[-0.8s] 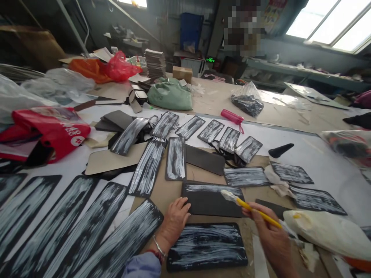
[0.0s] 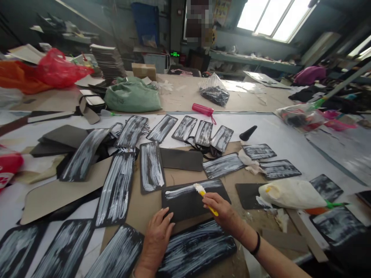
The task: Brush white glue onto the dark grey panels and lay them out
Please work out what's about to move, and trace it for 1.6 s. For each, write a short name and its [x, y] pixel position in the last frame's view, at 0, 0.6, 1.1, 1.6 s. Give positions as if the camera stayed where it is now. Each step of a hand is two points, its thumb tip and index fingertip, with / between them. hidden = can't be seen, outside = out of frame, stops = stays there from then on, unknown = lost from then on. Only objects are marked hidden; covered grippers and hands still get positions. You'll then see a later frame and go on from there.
yellow-handled glue brush: [207, 201] [239, 201] [242, 229] [169, 231]
left hand: [171, 222]/[173, 214] [172, 223]/[173, 213] [172, 222]/[173, 213] [158, 232]/[164, 223]
right hand: [209, 205]/[201, 201] [240, 205]/[232, 200] [241, 236]/[234, 229] [171, 236]/[161, 237]

